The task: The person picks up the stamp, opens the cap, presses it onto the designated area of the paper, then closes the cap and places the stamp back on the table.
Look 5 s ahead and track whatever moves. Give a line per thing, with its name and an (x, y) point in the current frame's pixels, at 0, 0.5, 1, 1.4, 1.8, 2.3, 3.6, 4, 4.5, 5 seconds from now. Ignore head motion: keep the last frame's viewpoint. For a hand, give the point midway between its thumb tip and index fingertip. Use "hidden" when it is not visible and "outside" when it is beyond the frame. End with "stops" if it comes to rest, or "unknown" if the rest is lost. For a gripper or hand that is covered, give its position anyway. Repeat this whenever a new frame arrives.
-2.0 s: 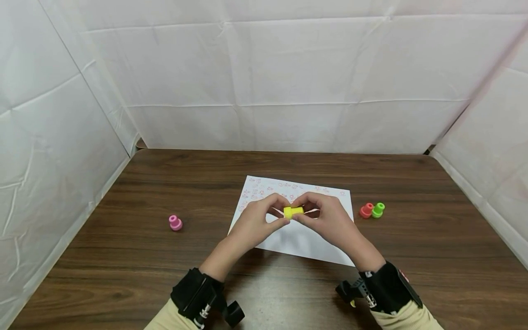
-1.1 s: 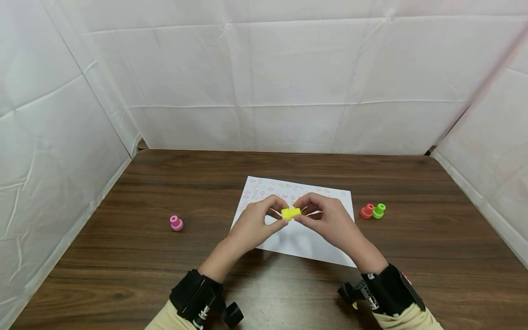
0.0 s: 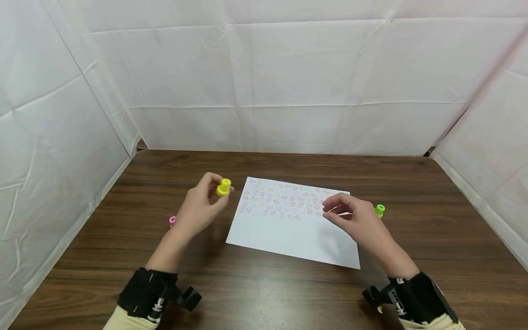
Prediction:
yellow stamp: (224, 186) (179, 183) (161, 193) (159, 205) (160, 216) (162, 221) stops
yellow stamp cap: (223, 192) (180, 189) (162, 198) (159, 211) (162, 220) (164, 226) stops
red stamp: hidden hidden hidden hidden hidden hidden (367, 212) (365, 214) (353, 204) (336, 203)
red stamp cap: hidden hidden hidden hidden hidden hidden (364, 217) (361, 218) (347, 208) (329, 205)
left hand: (231, 189) (188, 185) (172, 194) (167, 207) (169, 217) (170, 222) (167, 218) (173, 212) (196, 198) (224, 195)
right hand: (324, 211) (337, 211) (344, 212) (347, 213) (350, 212) (357, 208) (366, 209) (364, 211) (354, 202) (338, 201)

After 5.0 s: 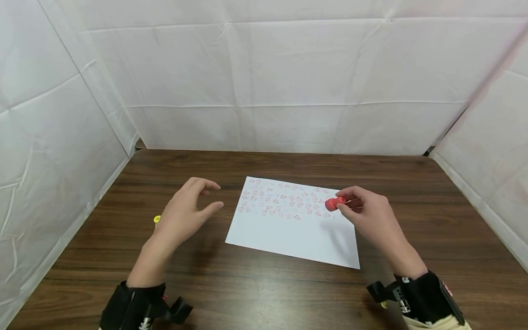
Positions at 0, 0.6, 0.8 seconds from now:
red stamp: (336, 203) (325, 202) (326, 202)
red stamp cap: (329, 205) (317, 204) (317, 203)
left hand: (224, 196) (254, 224) (254, 233)

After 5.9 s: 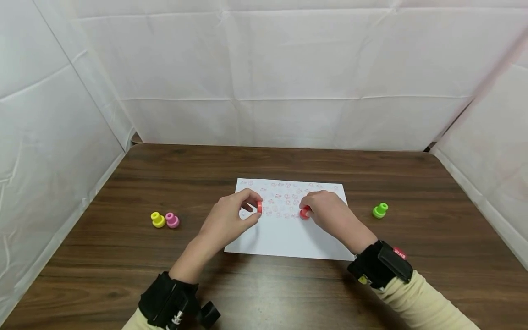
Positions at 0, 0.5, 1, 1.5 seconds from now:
red stamp: (305, 213) (305, 212) (306, 208) (301, 197)
red stamp cap: (260, 207) (262, 207) (264, 209) (275, 206)
left hand: (263, 207) (266, 208) (267, 209) (278, 207)
right hand: (306, 210) (306, 210) (307, 206) (305, 197)

